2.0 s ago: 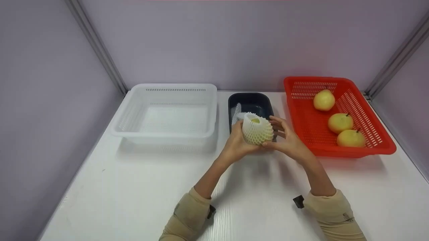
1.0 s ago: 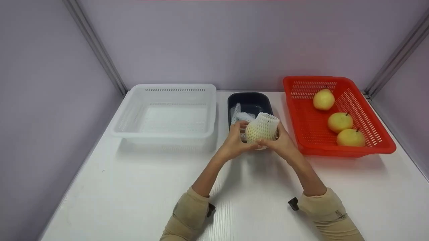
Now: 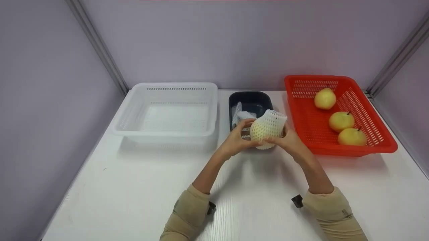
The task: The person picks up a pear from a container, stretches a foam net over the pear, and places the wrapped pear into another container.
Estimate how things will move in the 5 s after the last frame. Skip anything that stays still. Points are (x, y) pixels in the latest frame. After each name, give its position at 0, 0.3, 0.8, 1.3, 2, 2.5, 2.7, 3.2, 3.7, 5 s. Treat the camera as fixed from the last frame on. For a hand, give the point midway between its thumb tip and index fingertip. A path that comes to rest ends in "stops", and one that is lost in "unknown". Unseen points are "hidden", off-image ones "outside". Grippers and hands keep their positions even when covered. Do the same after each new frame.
yellow pear in white foam net: (267, 130) (275, 125) (291, 118) (270, 123) (265, 129) (253, 124) (241, 120) (219, 111) (220, 110) (197, 110)
left hand: (258, 131) (264, 129) (278, 130) (265, 126) (261, 130) (250, 125) (240, 121) (217, 110) (218, 110) (193, 107)
right hand: (269, 127) (277, 122) (294, 114) (272, 122) (266, 129) (253, 122) (248, 114) (228, 118) (214, 121) (211, 124)

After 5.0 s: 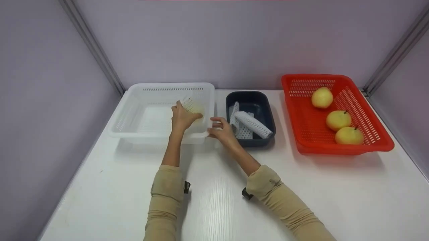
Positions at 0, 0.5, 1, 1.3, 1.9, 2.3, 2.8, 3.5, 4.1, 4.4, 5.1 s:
yellow pear in white foam net: (193, 110) (195, 119) (197, 123) (197, 123) (195, 123) stops
left hand: (190, 108) (192, 118) (193, 122) (193, 122) (192, 114) (191, 102) (215, 109) (262, 126) (289, 136) (299, 141) (305, 145)
right hand: (208, 124) (207, 125) (207, 125) (207, 125) (207, 125) (208, 125) (226, 123) (278, 113) (298, 112) (306, 109) (317, 109)

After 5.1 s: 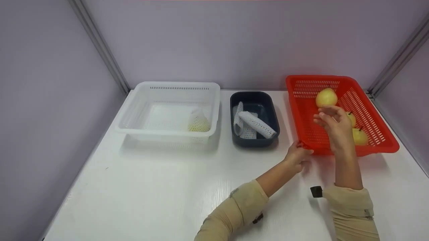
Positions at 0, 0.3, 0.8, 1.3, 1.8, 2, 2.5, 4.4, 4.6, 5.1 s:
yellow pear: (359, 137) (359, 137) (359, 137) (359, 137) (359, 137) (359, 137) (349, 138) (343, 132) (341, 130) (332, 125)
right hand: (321, 110) (322, 111) (321, 112) (323, 111) (329, 110) (338, 112) (352, 125) (343, 129) (341, 127) (332, 122)

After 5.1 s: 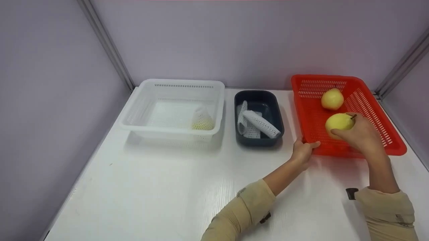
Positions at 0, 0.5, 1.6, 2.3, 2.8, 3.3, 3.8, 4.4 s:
yellow pear: (340, 126) (327, 126) (291, 138) (269, 149) (261, 153) (260, 156) (261, 158) (261, 163)
left hand: (316, 138) (315, 139) (283, 140) (267, 150) (258, 154) (256, 158) (259, 161) (257, 164)
right hand: (338, 123) (328, 122) (289, 136) (266, 149) (260, 153) (258, 158) (260, 159) (260, 162)

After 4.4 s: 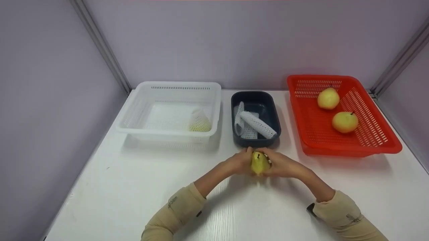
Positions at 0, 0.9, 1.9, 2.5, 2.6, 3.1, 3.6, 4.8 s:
white foam net sleeve: (258, 125) (258, 125) (258, 125) (258, 124) (258, 124) (260, 117) (263, 114) (261, 117)
left hand: (255, 164) (250, 156) (235, 126) (236, 129) (236, 129) (236, 128) (236, 128) (263, 130)
right hand: (257, 163) (260, 163) (267, 123) (267, 126) (267, 126) (270, 120) (275, 119) (274, 126)

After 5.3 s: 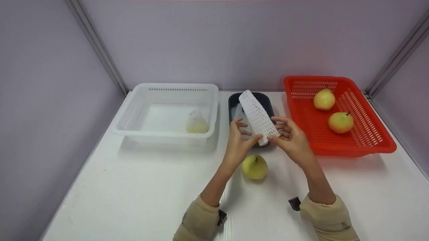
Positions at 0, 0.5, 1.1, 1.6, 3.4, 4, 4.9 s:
white foam net sleeve: (259, 117) (260, 121) (260, 131) (262, 137) (257, 121) (272, 121) (266, 132)
left hand: (254, 127) (265, 138) (255, 134) (257, 134) (266, 133) (257, 128) (246, 131)
right hand: (269, 129) (265, 133) (270, 133) (267, 140) unknown

